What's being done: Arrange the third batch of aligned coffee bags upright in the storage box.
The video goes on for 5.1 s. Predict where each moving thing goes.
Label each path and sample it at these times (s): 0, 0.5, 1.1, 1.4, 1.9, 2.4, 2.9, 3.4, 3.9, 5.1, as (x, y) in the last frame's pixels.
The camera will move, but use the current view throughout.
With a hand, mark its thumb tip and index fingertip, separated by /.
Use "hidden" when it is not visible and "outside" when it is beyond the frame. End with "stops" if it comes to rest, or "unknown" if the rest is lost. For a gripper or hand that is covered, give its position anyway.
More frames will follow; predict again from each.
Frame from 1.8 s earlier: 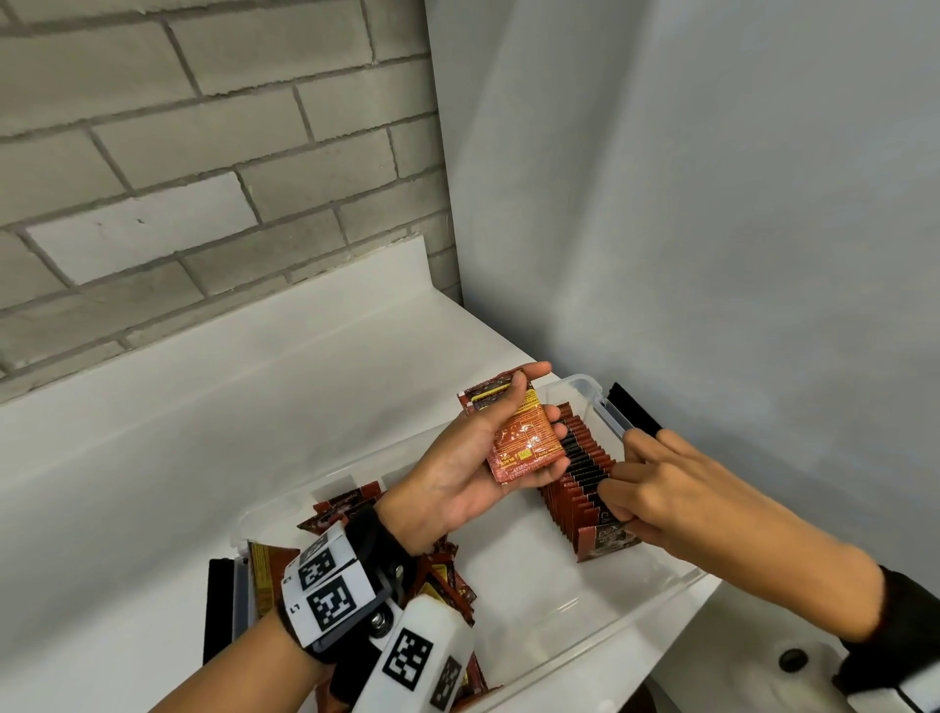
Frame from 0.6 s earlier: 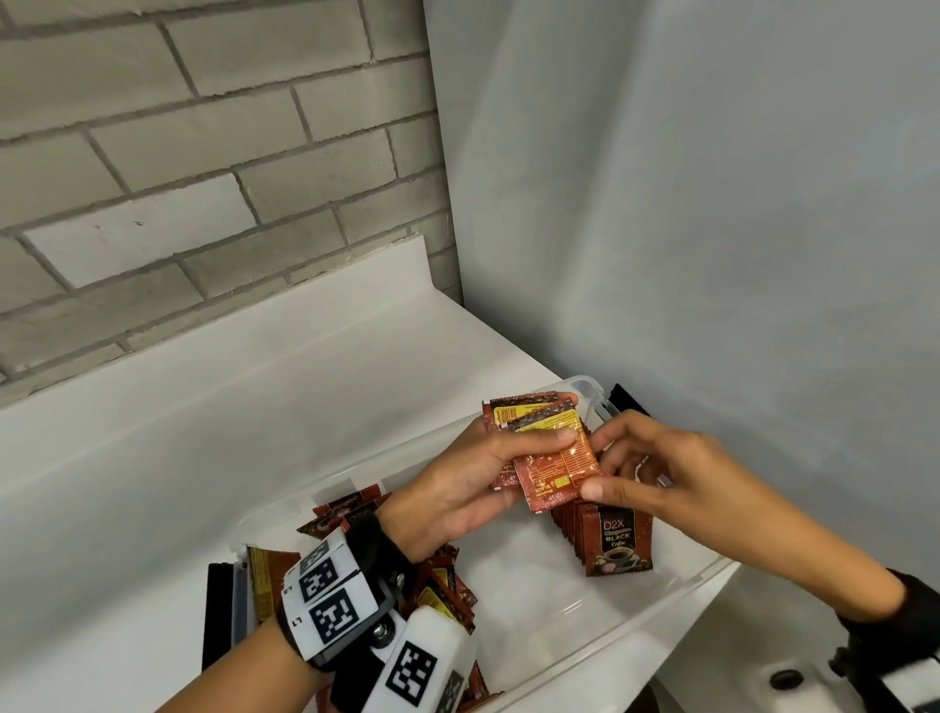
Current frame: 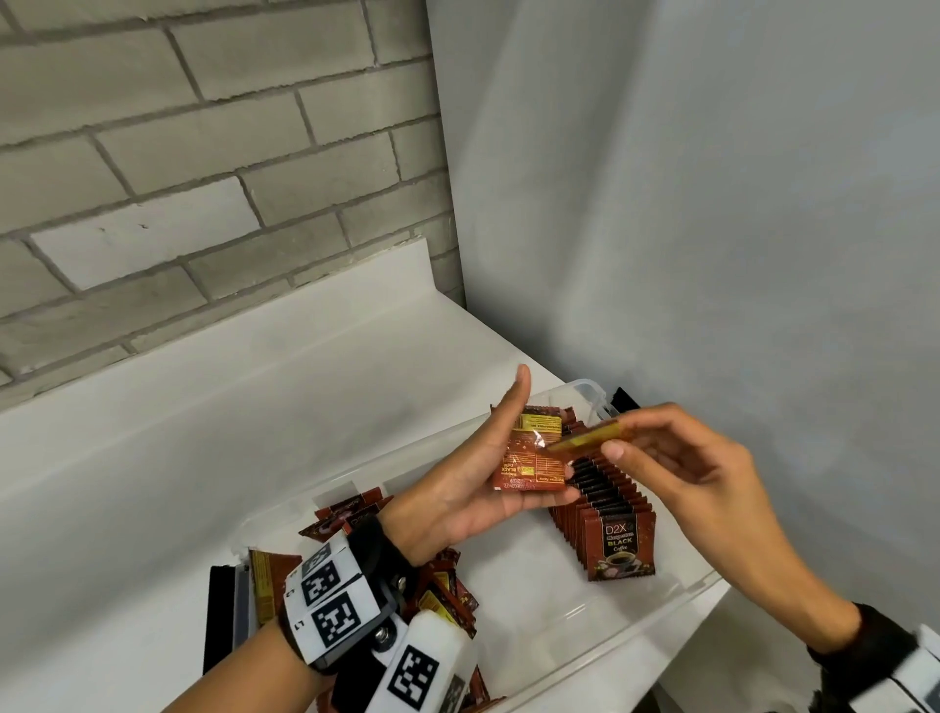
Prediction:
red coffee sachet: (583, 440) (578, 452) (580, 453) (589, 461) (618, 541) (623, 550) (627, 562) (627, 562) (627, 562) hidden
red coffee sachet: (530, 453) (523, 444) (526, 446) (530, 450) (535, 457) (539, 462) (547, 461) (583, 425) (572, 425) (630, 571)
left hand: (530, 370)/(583, 422) (579, 461)/(595, 434) (584, 505)/(608, 440) (590, 511)/(614, 455) (571, 427)/(578, 430) (575, 432)/(572, 421) (580, 434)/(585, 429) (561, 394)/(575, 401) (581, 468)/(573, 400) (611, 558)/(606, 547)
right hand: (610, 458)/(607, 437) (617, 465)/(594, 455) (613, 451)/(601, 428) (609, 456)/(615, 450) (637, 562)/(643, 538) (662, 592)/(660, 557) (588, 517)/(591, 479) (604, 458)/(607, 442) (610, 442)/(605, 433) (623, 551)/(604, 535)

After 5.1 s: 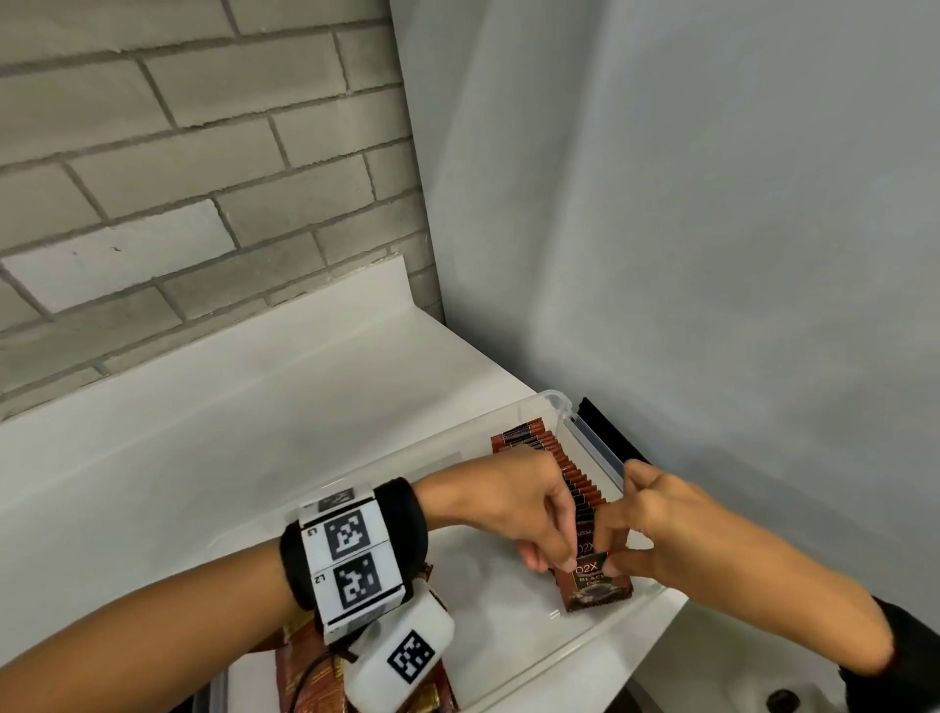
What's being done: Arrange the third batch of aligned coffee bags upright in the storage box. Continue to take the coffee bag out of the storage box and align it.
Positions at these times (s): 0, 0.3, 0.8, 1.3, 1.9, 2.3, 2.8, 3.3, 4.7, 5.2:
red coffee sachet: (593, 576) (582, 588) (576, 547) (576, 545) hidden hidden hidden hidden (586, 579) (586, 579)
bunch of red coffee sachets: hidden hidden hidden hidden (357, 582) (343, 585) (346, 581) (354, 593) (515, 461) (529, 451)
left hand: (574, 564)/(571, 554) (567, 556)/(572, 553) (500, 528)/(581, 481) (519, 574)/(568, 535) (356, 575)/(406, 537) (265, 599)/(338, 555) (329, 578)/(375, 516) (305, 640)/(375, 560) (518, 583)/(491, 347) (522, 516)/(510, 362)
right hand: (586, 557)/(569, 542) (571, 576)/(590, 599) (568, 568)/(593, 585) (559, 558)/(585, 580) (474, 579)/(496, 581) (379, 635)/(400, 573) (376, 599)/(386, 572) (389, 665)/(378, 588) (500, 438)/(506, 398) (514, 457)/(512, 411)

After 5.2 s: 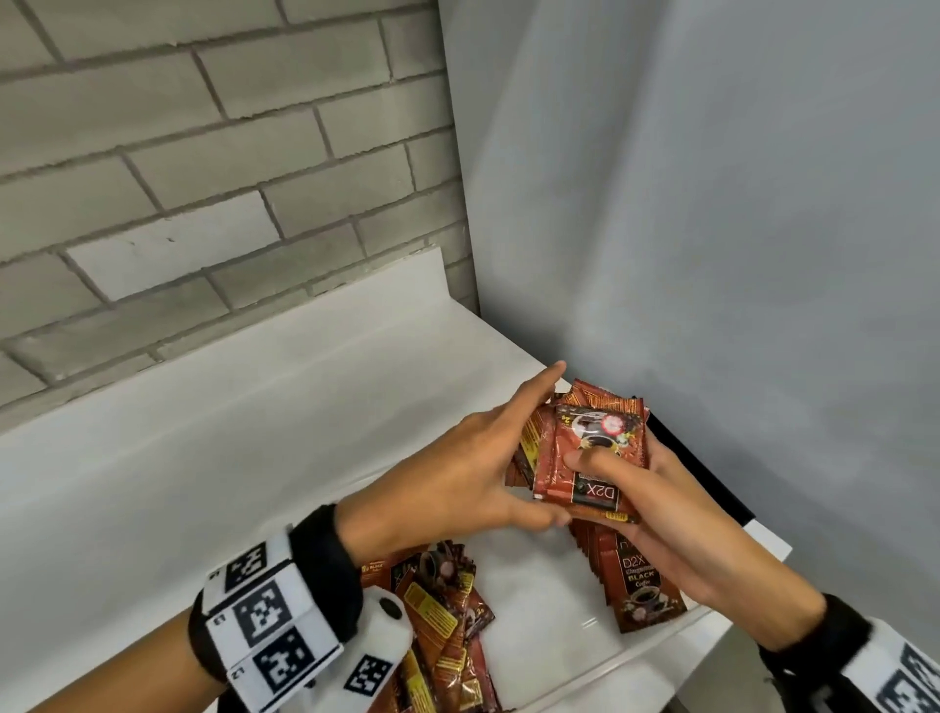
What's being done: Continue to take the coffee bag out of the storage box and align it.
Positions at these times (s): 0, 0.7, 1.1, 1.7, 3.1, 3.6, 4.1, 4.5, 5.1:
bunch of red coffee sachets: (583, 451) (563, 460) (540, 451) (526, 431) (536, 431) (550, 460) (549, 463) (544, 466) (549, 451)
left hand: (573, 518)/(562, 358) (599, 468)/(622, 449) (564, 455)/(586, 439) (544, 440)/(543, 404) (532, 439)/(539, 404) (553, 465)/(570, 436) (529, 424)/(545, 442) (521, 410)/(540, 434) (520, 422)/(527, 430)
right hand: (565, 456)/(562, 409) (549, 493)/(555, 396) (555, 479)/(586, 389) (561, 477)/(575, 437) (595, 443)/(597, 398) (582, 455)/(580, 426) (589, 459)/(589, 418) (569, 469)/(576, 422) (590, 447)/(601, 408)

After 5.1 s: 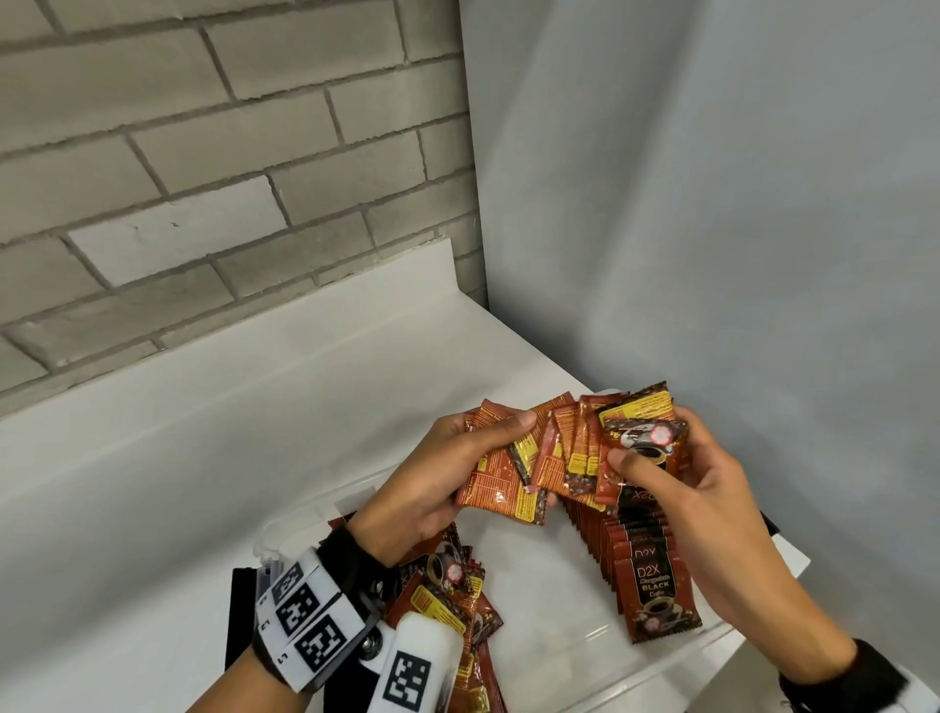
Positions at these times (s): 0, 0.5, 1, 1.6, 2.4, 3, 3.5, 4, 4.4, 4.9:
bunch of red coffee sachets: (566, 456) (564, 474) (575, 463) (574, 464) (586, 443) (590, 465) (577, 470) (583, 492) (586, 499) (582, 510)
left hand: (536, 424)/(541, 432) (546, 443)/(555, 465) (532, 541)/(559, 406) (542, 455)/(565, 411) (552, 424)/(576, 387) (629, 458)/(626, 383) (628, 457)/(643, 445) (627, 496)/(633, 461) (621, 437)/(633, 459) (621, 421)/(618, 459)
right hand: (609, 453)/(621, 412) (593, 467)/(601, 422) (614, 461)/(614, 418) (602, 474)/(599, 425) (630, 450)/(616, 407) (607, 458)/(596, 402) (589, 483)/(612, 383) (544, 587)/(569, 418) (535, 601)/(577, 417) (541, 579)/(561, 432)

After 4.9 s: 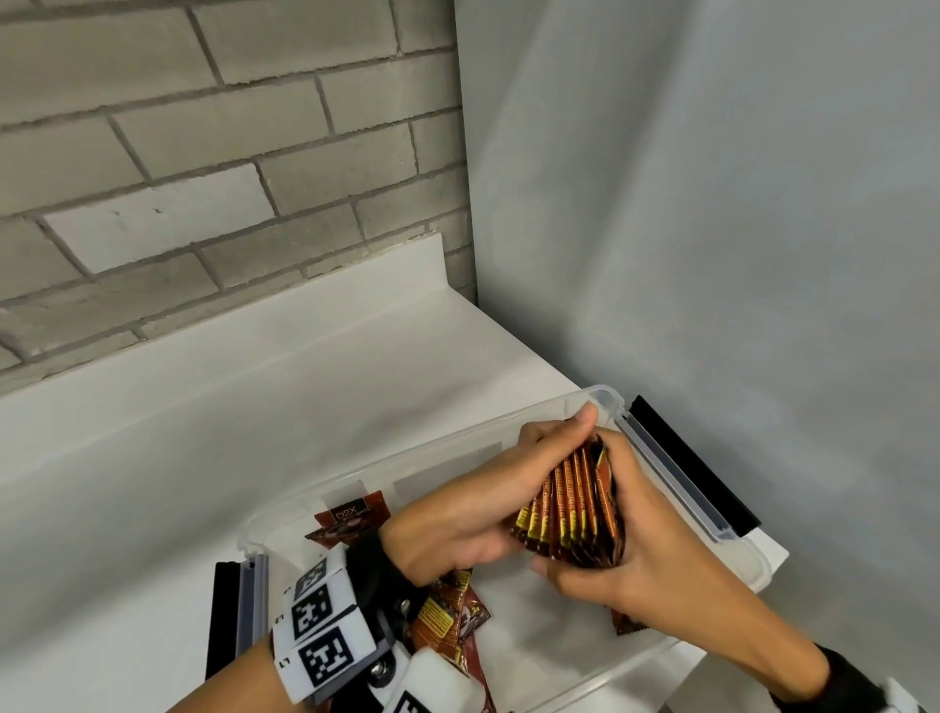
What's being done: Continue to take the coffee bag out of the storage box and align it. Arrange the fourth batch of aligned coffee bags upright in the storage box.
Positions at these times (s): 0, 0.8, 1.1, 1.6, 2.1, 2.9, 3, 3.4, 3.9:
bunch of red coffee sachets: (571, 503) (578, 489) (545, 456) (534, 439) (523, 436) (539, 431) (541, 434) (548, 443) (550, 454)
red coffee sachet: hidden hidden (574, 461) (600, 418) (586, 426) (649, 585) (649, 587) (649, 589) (657, 597)
red coffee sachet: hidden hidden hidden hidden hidden (554, 431) (558, 435) (569, 446) (585, 458)
left hand: (611, 414)/(606, 453) (626, 502)/(614, 436) (565, 462)/(596, 399) (577, 440)/(590, 413) (561, 447)/(569, 382) (566, 421)/(575, 384) (569, 425)/(574, 382) (586, 440)/(581, 393) (595, 443)/(596, 403)
right hand: (530, 570)/(552, 425) (547, 572)/(576, 396) (623, 474)/(616, 378) (610, 450)/(620, 416) (620, 462)/(604, 414) (662, 608)/(657, 583) (659, 611)/(661, 585) (648, 593)/(647, 565) (617, 492)/(615, 461)

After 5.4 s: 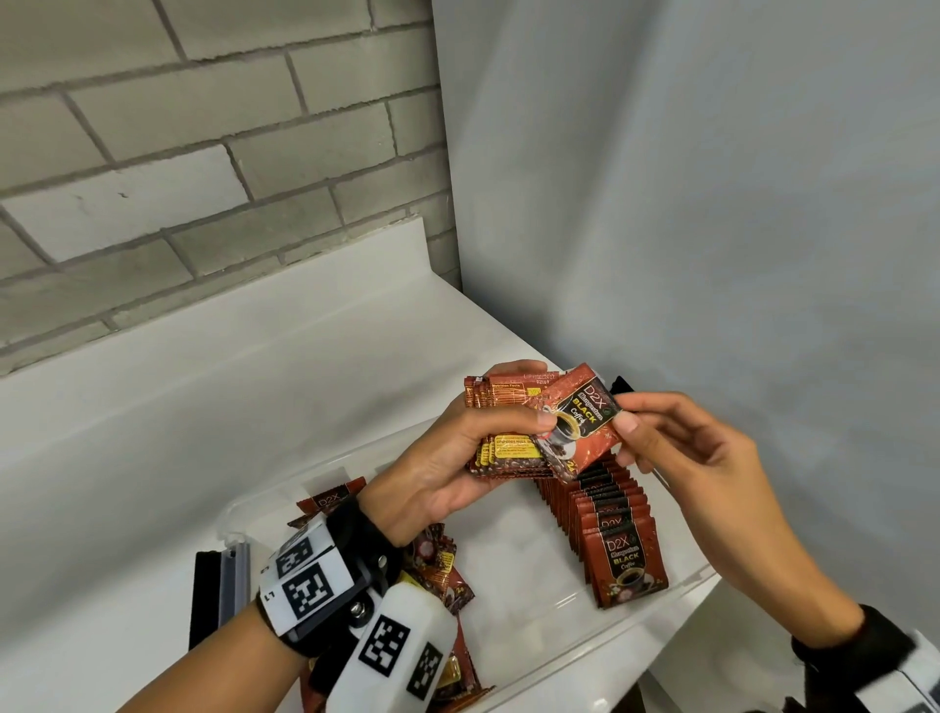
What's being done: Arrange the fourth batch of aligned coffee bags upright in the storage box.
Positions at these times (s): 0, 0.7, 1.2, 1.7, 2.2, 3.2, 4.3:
red coffee sachet: (577, 420) (624, 541) (633, 571) (632, 572) (632, 572) (632, 572) hidden
red coffee sachet: hidden (530, 414) (536, 427) (550, 438) (599, 387) (574, 428) (636, 575)
left hand: (551, 426)/(557, 370) (547, 392)/(566, 389) (547, 418)/(558, 374) (560, 428)/(563, 377) (546, 375)/(569, 384) (548, 399)/(541, 351) (542, 408)/(550, 365)
right hand: (623, 426)/(613, 404) (643, 538)/(647, 529) (650, 597)/(657, 570) (588, 479)/(585, 458) (626, 433)/(631, 426) (582, 474)/(567, 457) (638, 572)/(630, 558)

